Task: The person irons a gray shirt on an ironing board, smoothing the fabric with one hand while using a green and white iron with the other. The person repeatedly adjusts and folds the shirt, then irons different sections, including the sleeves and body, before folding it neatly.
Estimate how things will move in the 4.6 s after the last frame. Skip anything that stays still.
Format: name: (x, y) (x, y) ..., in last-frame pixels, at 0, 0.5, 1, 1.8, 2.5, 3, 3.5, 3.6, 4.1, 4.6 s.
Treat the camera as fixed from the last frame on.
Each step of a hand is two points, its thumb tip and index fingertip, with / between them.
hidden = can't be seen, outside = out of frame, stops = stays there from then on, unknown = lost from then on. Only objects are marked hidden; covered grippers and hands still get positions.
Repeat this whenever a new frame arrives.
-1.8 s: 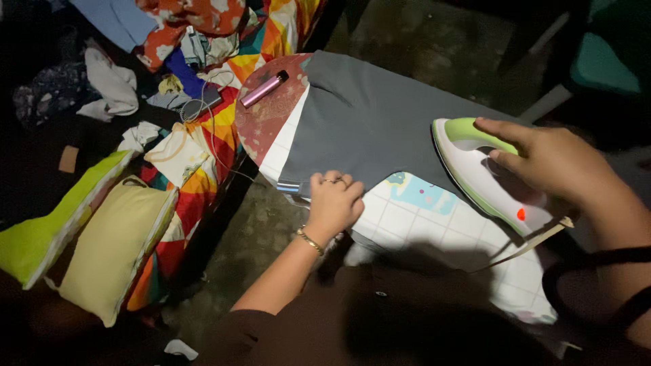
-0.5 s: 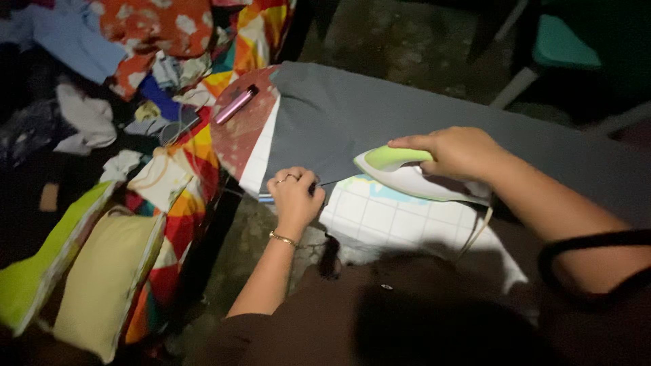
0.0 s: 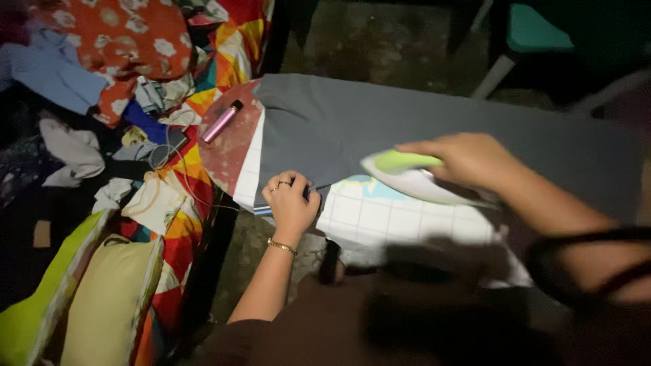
green and white iron: (425, 178) (491, 208) (545, 220) outside outside stops
gray shirt: (422, 124) (437, 152) (437, 152) (437, 152) (434, 144) (420, 132) (420, 124) (423, 138) (423, 152) (420, 145)
left hand: (312, 191)/(308, 183) (353, 189)/(348, 179) (359, 182)/(360, 175) (400, 191)/(404, 183) (404, 172)/(403, 169) (402, 148)/(397, 144) (396, 140)/(394, 135) (391, 170)/(390, 165) (392, 199)/(401, 193) (438, 187)/(447, 163)
right hand: (429, 176)/(400, 152) (496, 208)/(475, 167) (527, 222)/(532, 179) outside outside (630, 187)/(633, 175) outside (638, 213)/(650, 197) (596, 257)/(600, 238) (455, 186)/(468, 157)

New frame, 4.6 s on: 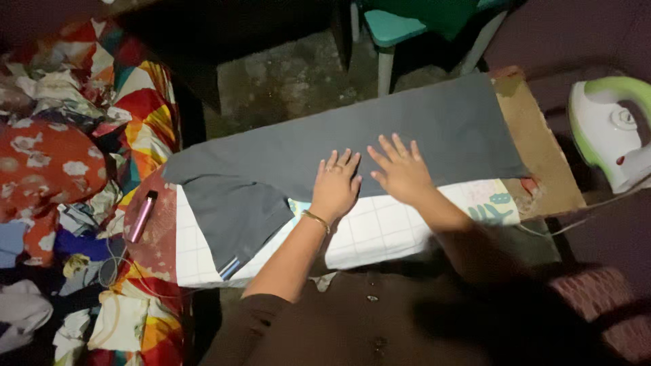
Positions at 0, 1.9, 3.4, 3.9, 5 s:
green and white iron: (612, 130) (545, 136) (359, 176) (423, 166) (542, 201)
left hand: (360, 179)/(358, 155) (305, 192)/(299, 177) (294, 199)/(294, 194) (291, 201)/(291, 195) (289, 199)/(289, 193)
right hand: (375, 172)/(373, 143) (540, 104)/(549, 67) (364, 151)/(352, 123) (430, 134)/(429, 105) (556, 171)/(573, 136)

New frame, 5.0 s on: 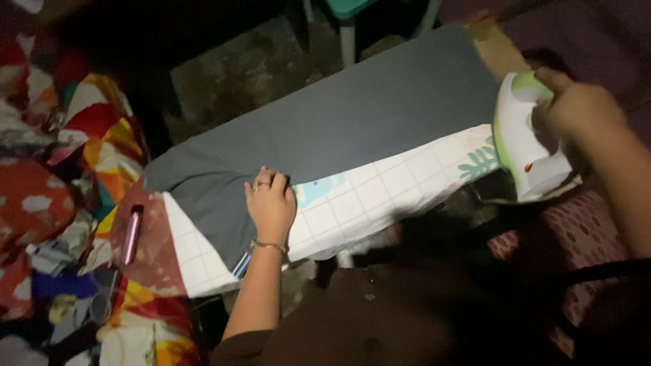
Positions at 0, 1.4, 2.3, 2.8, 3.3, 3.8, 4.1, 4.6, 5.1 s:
green and white iron: (529, 138) (546, 57) stops
gray shirt: (336, 127) (352, 133) (346, 157) (308, 130) (289, 50) (261, 9) outside (301, 73) (339, 144)
left hand: (285, 188)/(283, 181) (299, 194)/(288, 193) (310, 272)/(303, 263) (213, 244)/(196, 233) (85, 87)/(97, 69) outside outside outside (251, 144)/(224, 121)

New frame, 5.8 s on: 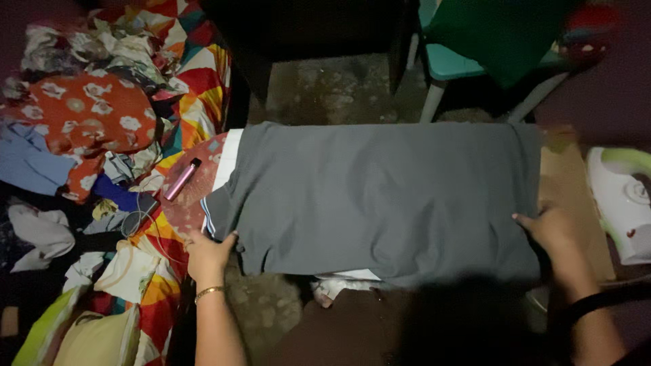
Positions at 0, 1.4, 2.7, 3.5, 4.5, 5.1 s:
gray shirt: (387, 201) (404, 230) (408, 233) (397, 219) (365, 200) (370, 203)
left hand: (233, 233)/(192, 229) (192, 271)/(193, 248) (240, 346)/(243, 332) (228, 237)/(204, 229) (177, 192)/(164, 181) (216, 159)/(214, 163)
right hand: (512, 216)/(542, 209) (621, 271)/(615, 259) (615, 326)/(604, 312) (413, 231)/(415, 214) (333, 226)/(324, 199) (305, 219)/(305, 191)

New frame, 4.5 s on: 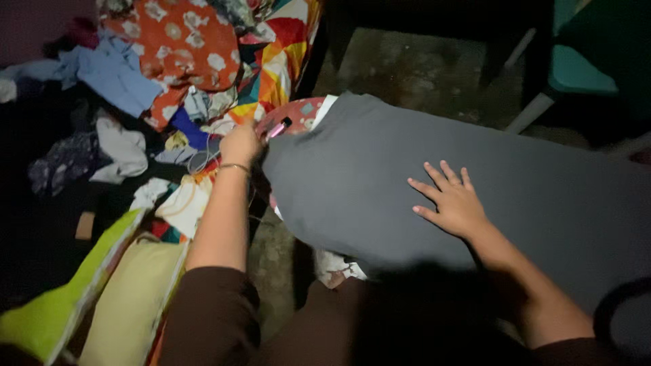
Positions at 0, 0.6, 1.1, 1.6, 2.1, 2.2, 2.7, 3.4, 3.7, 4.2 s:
gray shirt: (448, 193) (450, 198) (458, 200) (429, 198) (423, 193) (427, 195) (427, 184) (432, 200) (446, 203) (446, 202)
left hand: (266, 134)/(257, 120) (305, 112)/(300, 115) (326, 121)/(321, 111) (318, 104)/(314, 104) (339, 102)/(323, 103) (342, 108)/(326, 108) (339, 98)/(349, 94) (318, 141)/(325, 131) (338, 157)/(334, 146) (341, 158)/(334, 155)
right hand: (413, 211)/(409, 181) (385, 196)/(391, 168) (387, 182)/(393, 162) (401, 122)/(413, 134) (411, 141)/(408, 144) (414, 134)/(410, 129) (421, 98)/(423, 78) (430, 178)/(439, 142) (429, 176)/(452, 149) (440, 171)/(440, 169)

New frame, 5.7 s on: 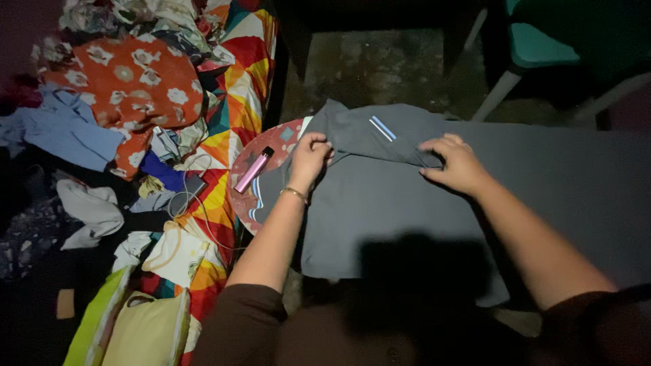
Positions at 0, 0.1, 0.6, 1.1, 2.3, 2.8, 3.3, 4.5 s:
gray shirt: (453, 203) (449, 203) (465, 191) (451, 204) (446, 208) (437, 201) (442, 209) (480, 233)
left hand: (329, 143)/(326, 138) (336, 142)/(329, 129) (333, 140)/(334, 120) (325, 119)/(325, 110) (325, 125)/(320, 124) (305, 110)/(300, 110) (364, 118)/(364, 99) (363, 138)/(362, 128)
right hand: (424, 170)/(424, 153) (413, 166)/(418, 142) (395, 186)/(389, 177) (430, 137)/(439, 116) (415, 129)/(418, 113) (422, 116)/(422, 112) (418, 113)/(419, 114) (605, 132)/(608, 132)

